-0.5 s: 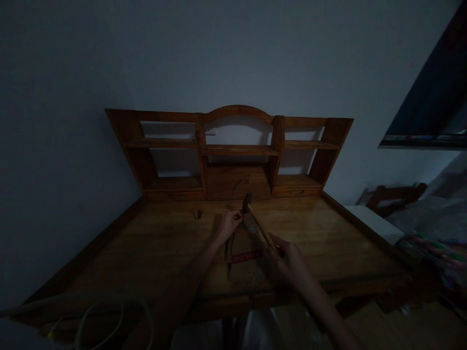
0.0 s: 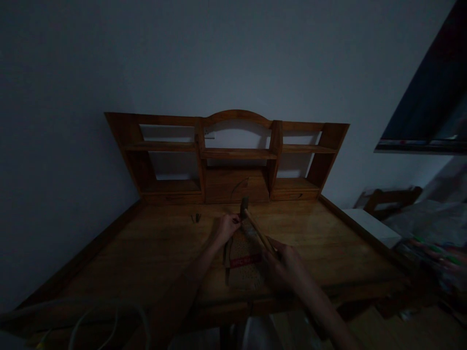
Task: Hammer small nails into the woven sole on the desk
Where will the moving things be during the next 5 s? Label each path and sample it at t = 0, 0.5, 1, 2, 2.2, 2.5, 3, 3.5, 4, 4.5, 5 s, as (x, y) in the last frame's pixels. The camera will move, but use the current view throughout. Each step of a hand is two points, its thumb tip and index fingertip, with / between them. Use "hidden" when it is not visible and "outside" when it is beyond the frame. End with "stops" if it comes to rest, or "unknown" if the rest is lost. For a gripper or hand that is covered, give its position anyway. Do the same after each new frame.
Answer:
wooden-handled hammer: (258, 231) (262, 228) (261, 230) (260, 232) (259, 233) (258, 233) (257, 232) (258, 232) (258, 232) (264, 221) (278, 209)
left hand: (242, 223)/(243, 224) (240, 223)/(242, 224) (242, 223)/(242, 223) (240, 222)/(241, 223) (241, 222)/(241, 223) (241, 222)/(240, 223) (241, 222)/(240, 224) (240, 223)/(241, 224) (241, 223)/(241, 224) (242, 223)/(241, 224) (238, 218)/(242, 210)
right hand: (266, 252)/(261, 238) (270, 250)/(266, 236) (269, 249)/(262, 240) (267, 251)/(262, 239) (266, 250)/(262, 238) (267, 253)/(265, 238) (266, 251)/(264, 237) (267, 251)/(264, 237) (266, 251)/(263, 238) (269, 239)/(265, 231) (279, 211)/(273, 209)

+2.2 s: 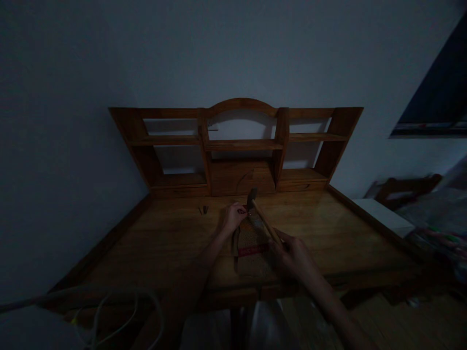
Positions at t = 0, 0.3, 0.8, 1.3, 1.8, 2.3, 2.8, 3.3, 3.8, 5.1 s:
wooden-handled hammer: (266, 224) (265, 224) (263, 223) (265, 223) (264, 223) (271, 212) (284, 201) (285, 202) (283, 202) (280, 203)
left hand: (247, 213)/(247, 214) (247, 214)/(247, 215) (247, 214)/(246, 215) (246, 214)/(247, 215) (247, 215)/(247, 215) (248, 214)/(247, 215) (244, 210)/(247, 202) (246, 214)/(251, 206) (247, 215)/(250, 205) unknown
right hand: (273, 240)/(269, 228) (274, 243)/(271, 228) (273, 241)/(271, 228) (273, 241)/(270, 228) (273, 241)/(269, 228) (275, 229)/(271, 221) (285, 203)/(279, 201) (287, 203)/(281, 201) (285, 205)/(280, 202) (282, 206)/(277, 205)

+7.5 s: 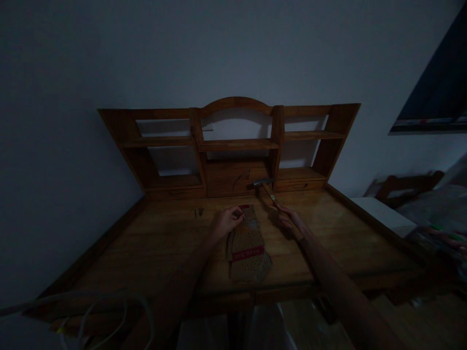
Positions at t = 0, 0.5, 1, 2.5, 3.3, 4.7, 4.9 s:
wooden-handled hammer: (277, 203) (277, 205) (271, 215) (261, 222) (259, 228) (260, 224) (257, 229)
right hand: (278, 207)/(273, 206) (277, 207)/(272, 208) (276, 233)/(272, 229) (267, 244)/(265, 231) (267, 249)/(264, 235) stops

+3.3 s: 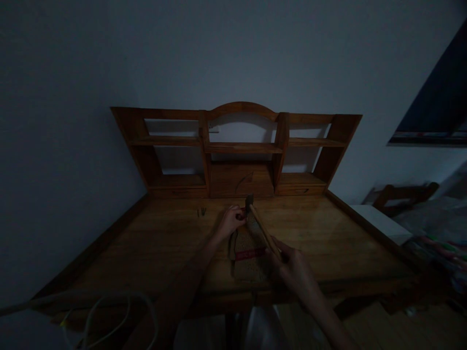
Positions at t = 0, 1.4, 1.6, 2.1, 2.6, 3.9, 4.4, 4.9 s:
wooden-handled hammer: (263, 229) (264, 226) (262, 230) (264, 227) (286, 217) (288, 225) stops
left hand: (245, 220)/(243, 221) (245, 220)/(244, 221) (245, 221)/(244, 221) (245, 221)/(244, 221) (242, 213)/(245, 211) (239, 215)/(245, 213) (241, 215)/(248, 209) (238, 214)/(246, 209)
right hand: (271, 250)/(268, 236) (270, 248)/(267, 236) (269, 251)/(266, 238) (270, 248)/(266, 236) (290, 234)/(287, 237) (292, 236)/(289, 244) stops

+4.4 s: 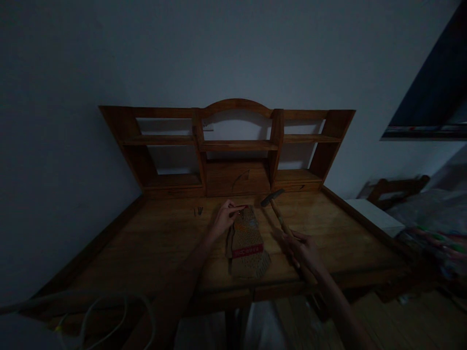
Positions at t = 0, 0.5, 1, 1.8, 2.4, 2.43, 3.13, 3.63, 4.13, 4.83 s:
small nail: (195, 212) (195, 212) (195, 212) (195, 212) (195, 212) (195, 212) (219, 210) (240, 209) (244, 217) (243, 217)
left hand: (238, 213)/(244, 206) (235, 212)/(243, 207) (236, 215)/(244, 204) (235, 215)/(244, 204) (232, 212)/(243, 203) (230, 211)/(240, 200) (197, 211)/(195, 215) (239, 211)/(237, 210) (245, 218)/(243, 218) (244, 220)/(244, 220)

